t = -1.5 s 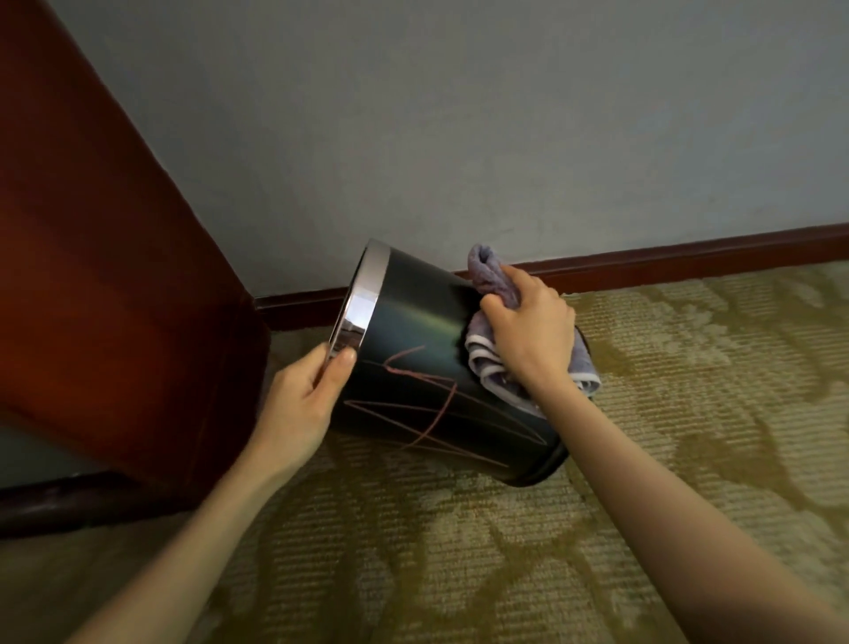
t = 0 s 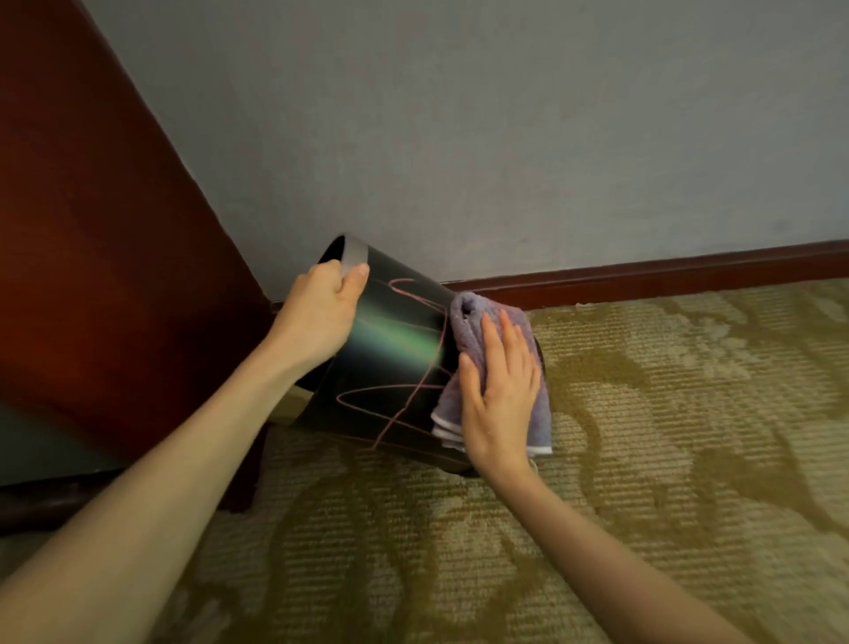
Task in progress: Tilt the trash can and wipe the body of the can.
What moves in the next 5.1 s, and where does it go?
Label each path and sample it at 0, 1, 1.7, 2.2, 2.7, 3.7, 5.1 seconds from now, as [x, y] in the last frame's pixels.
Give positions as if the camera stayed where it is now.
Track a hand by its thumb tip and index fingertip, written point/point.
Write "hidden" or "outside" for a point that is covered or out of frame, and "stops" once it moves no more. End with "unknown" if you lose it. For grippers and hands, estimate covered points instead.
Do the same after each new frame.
black trash can with silver rim: [398, 365] [398, 348] [396, 360] [400, 353] [410, 355] [412, 351] [404, 357]
folded purple cloth: [495, 376] [489, 389] [502, 349] [499, 360] [495, 365] [472, 381] [433, 368]
left hand: [360, 259]/[344, 297] [380, 248]/[368, 285] [356, 266]/[349, 296] [376, 252]/[362, 288] [382, 260]/[363, 294] [390, 260]/[374, 294] [365, 252]/[354, 285]
right hand: [465, 355]/[486, 313] [460, 372]/[500, 336] [475, 292]/[476, 292] [474, 327]/[494, 294] [468, 326]/[485, 300] [436, 362]/[461, 319] [387, 360]/[409, 314]

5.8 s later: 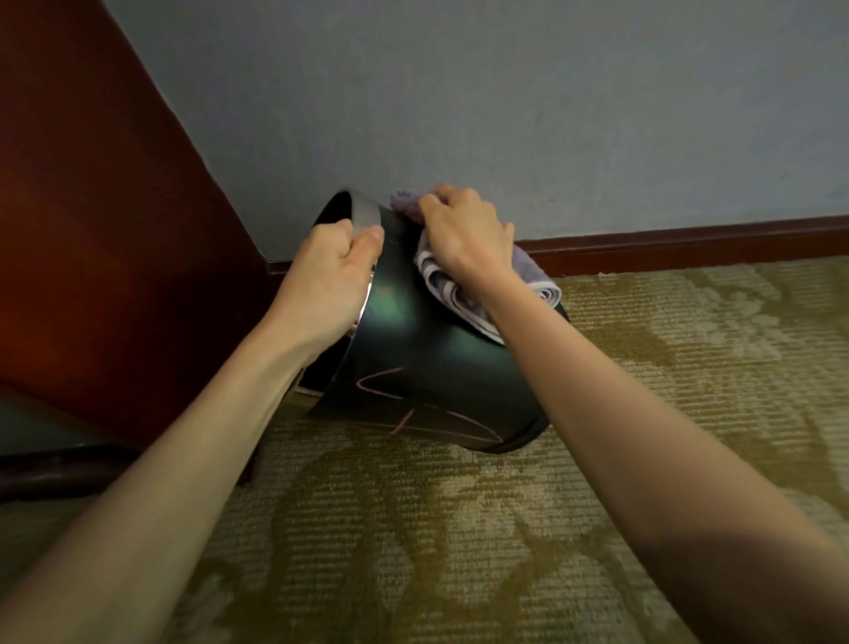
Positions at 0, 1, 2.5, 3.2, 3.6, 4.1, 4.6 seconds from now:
black trash can with silver rim: [418, 332] [418, 320] [420, 332] [521, 341] [571, 356] [577, 367] [501, 368]
folded purple cloth: [478, 272] [475, 309] [543, 340] [704, 365] [723, 384] [687, 404] [654, 389]
left hand: [376, 217]/[374, 256] [382, 188]/[376, 228] [374, 201]/[377, 251] [651, 302]/[609, 317] [695, 355]/[631, 357] [600, 406]/[550, 402] [529, 327]/[509, 343]
right hand: [429, 195]/[419, 214] [423, 290]/[423, 239] [529, 294]/[524, 264] [744, 300]/[728, 285] [771, 321]/[753, 307] [727, 341]/[702, 328] [688, 325]/[669, 310]

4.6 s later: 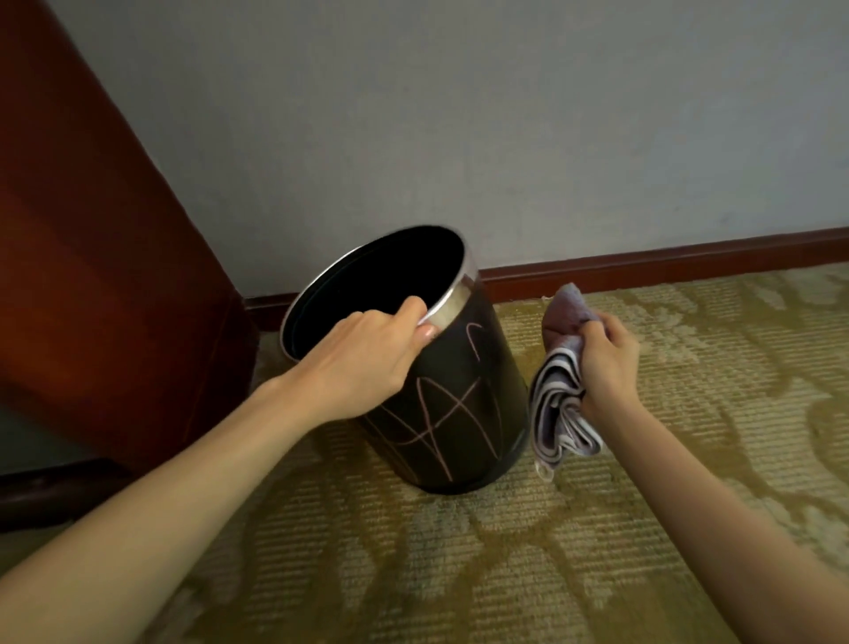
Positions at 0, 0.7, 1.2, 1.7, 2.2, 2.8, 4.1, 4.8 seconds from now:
black trash can with silver rim: [418, 359] [338, 369] [343, 373] [351, 372] [347, 365] [337, 368] stops
folded purple cloth: [566, 382] [496, 346] [464, 376] [474, 376] [463, 387] [458, 372] [444, 357] [402, 356]
left hand: [436, 325]/[424, 339] [271, 252]/[263, 289] [319, 251]/[304, 282] [339, 258]/[319, 296] [340, 245]/[325, 288] [315, 261]/[304, 301] [322, 264]/[312, 297] [311, 253]/[288, 283]
right hand: [587, 328]/[571, 316] [504, 284]/[488, 272] [444, 326]/[444, 301] [456, 303]/[446, 302] [448, 354]/[463, 322] [434, 312]/[435, 307] [415, 291]/[415, 296] [370, 317]/[386, 287]

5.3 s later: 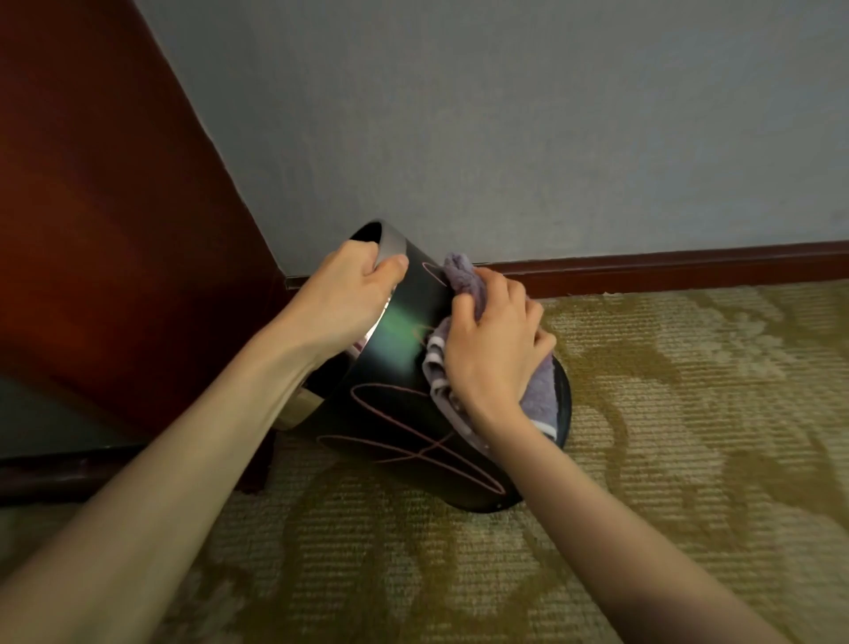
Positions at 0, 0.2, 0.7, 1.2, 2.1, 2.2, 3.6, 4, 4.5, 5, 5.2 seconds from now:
black trash can with silver rim: [418, 376] [414, 378] [406, 383] [411, 380] [414, 384] [417, 380] [412, 371] [414, 372] [403, 364] [406, 357] [424, 353]
folded purple cloth: [491, 359] [494, 346] [488, 336] [465, 359] [487, 320] [483, 324] [496, 362] [518, 360] [520, 368] [523, 352] [539, 355]
left hand: [403, 249]/[379, 279] [402, 258]/[375, 298] [389, 261]/[365, 297] [391, 252]/[378, 290] [408, 268]/[382, 308] [401, 259]/[378, 302] [386, 238]/[373, 282] [393, 243]/[386, 273] [378, 226]/[380, 264] [358, 230]/[349, 277] [366, 300]/[362, 317]
right hand: [469, 293]/[475, 269] [465, 264]/[456, 268] [457, 263]/[449, 260] [430, 308]/[443, 271] [449, 245]/[441, 252] [448, 257]/[445, 248] [455, 316]/[463, 283] [490, 294]/[490, 288] [486, 331]/[498, 304] [488, 317]/[497, 292] [509, 316]/[515, 292]

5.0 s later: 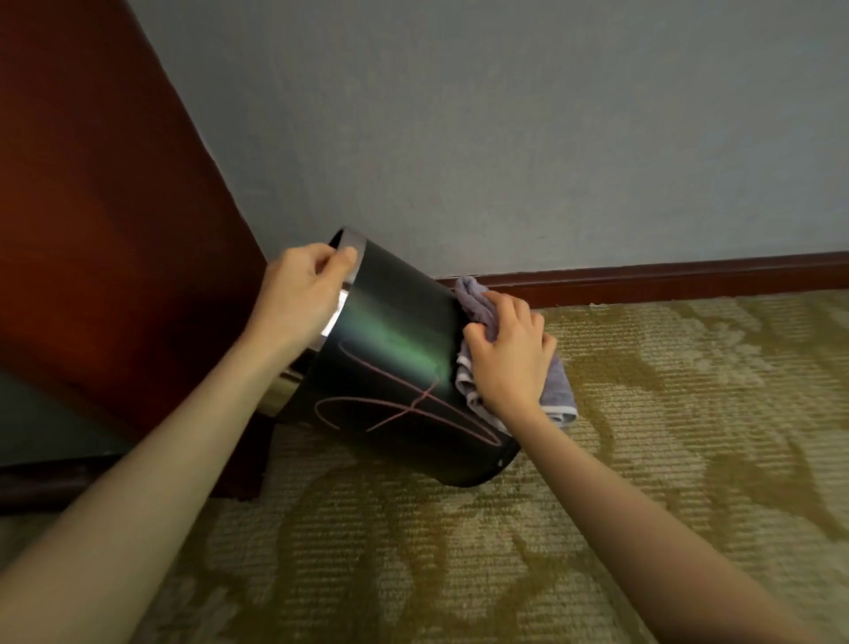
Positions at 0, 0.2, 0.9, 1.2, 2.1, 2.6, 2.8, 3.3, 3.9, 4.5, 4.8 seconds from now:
black trash can with silver rim: [395, 363] [413, 359] [390, 377] [374, 365] [367, 360] [350, 352] [351, 355] [365, 358] [360, 350] [356, 358] [360, 359]
folded purple cloth: [508, 359] [523, 361] [575, 355] [546, 364] [485, 373] [454, 381] [452, 381] [476, 364] [432, 375] [449, 349] [454, 343]
left hand: [350, 244]/[342, 287] [357, 308]/[355, 324] [331, 261]/[320, 296] [332, 253]/[312, 300] [346, 264]/[342, 298] [328, 244]/[312, 293] [329, 251]/[323, 296] [357, 263]/[341, 309] [334, 247]/[322, 283] [339, 260]/[330, 295] [358, 269]/[341, 309]
right hand: [475, 325]/[483, 302] [495, 324]/[500, 301] [585, 291]/[577, 275] [548, 299]/[541, 280] [449, 298]/[449, 307] [421, 350]/[442, 317] [421, 351]/[438, 314] [450, 291]/[438, 297] [395, 344]/[422, 309] [418, 280]/[415, 283] [426, 271]/[416, 282]

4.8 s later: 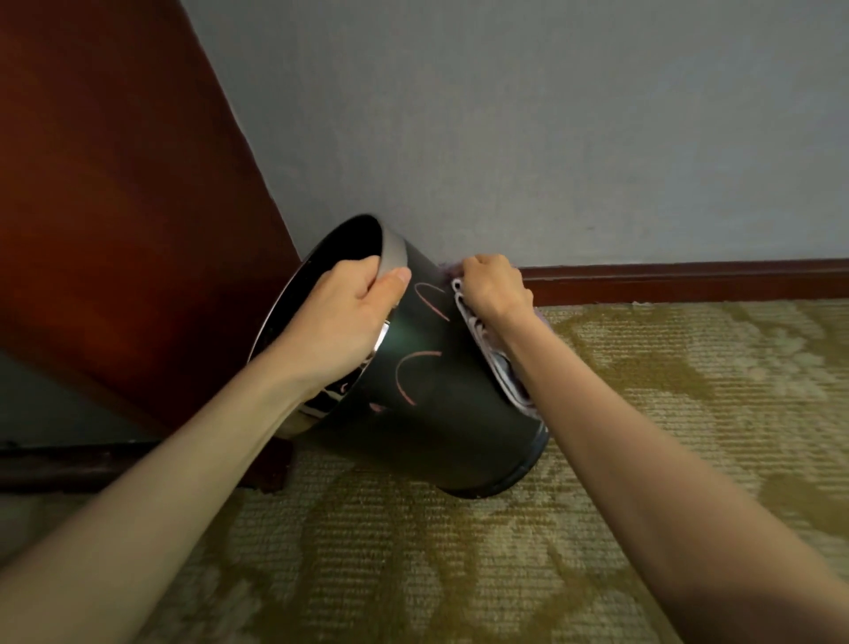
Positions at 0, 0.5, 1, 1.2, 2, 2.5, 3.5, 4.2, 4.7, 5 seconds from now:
black trash can with silver rim: [405, 361] [404, 356] [402, 361] [395, 365] [401, 364] [419, 354] [415, 359] [422, 360] [428, 347] [443, 341]
folded purple cloth: [496, 343] [472, 369] [478, 345] [472, 327] [473, 337] [437, 397] [500, 337] [540, 383] [521, 356] [553, 351]
left hand: [407, 261]/[384, 305] [397, 249]/[383, 294] [404, 255]/[384, 292] [390, 267]/[372, 303] [399, 249]/[393, 306] [394, 224]/[396, 256] [401, 234]/[380, 272] [438, 234]/[456, 245] [427, 216]/[439, 253] [415, 330]/[413, 355]
right hand: [471, 263]/[457, 274] [435, 328]/[454, 288] [444, 278]/[447, 258] [432, 247]/[426, 244] [440, 278]/[442, 249] [378, 410]/[374, 362] [475, 279]/[470, 256] [532, 338]/[535, 312] [500, 322]/[506, 283] [559, 308]/[559, 276]

